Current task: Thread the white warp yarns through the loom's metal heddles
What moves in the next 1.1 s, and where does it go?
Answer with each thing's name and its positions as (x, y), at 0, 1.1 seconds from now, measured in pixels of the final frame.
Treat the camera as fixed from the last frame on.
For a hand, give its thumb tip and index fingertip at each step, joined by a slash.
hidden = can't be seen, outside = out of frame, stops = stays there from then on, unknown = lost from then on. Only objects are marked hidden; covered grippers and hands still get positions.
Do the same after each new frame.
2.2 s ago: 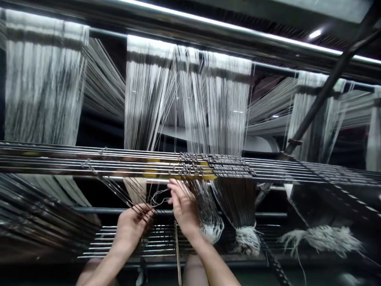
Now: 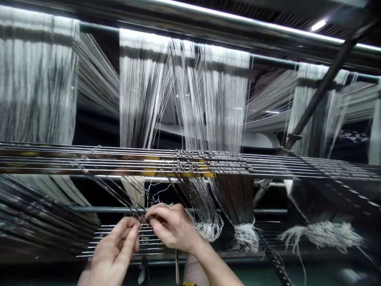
left hand: (143, 229)/(143, 226) (138, 230)/(145, 234)

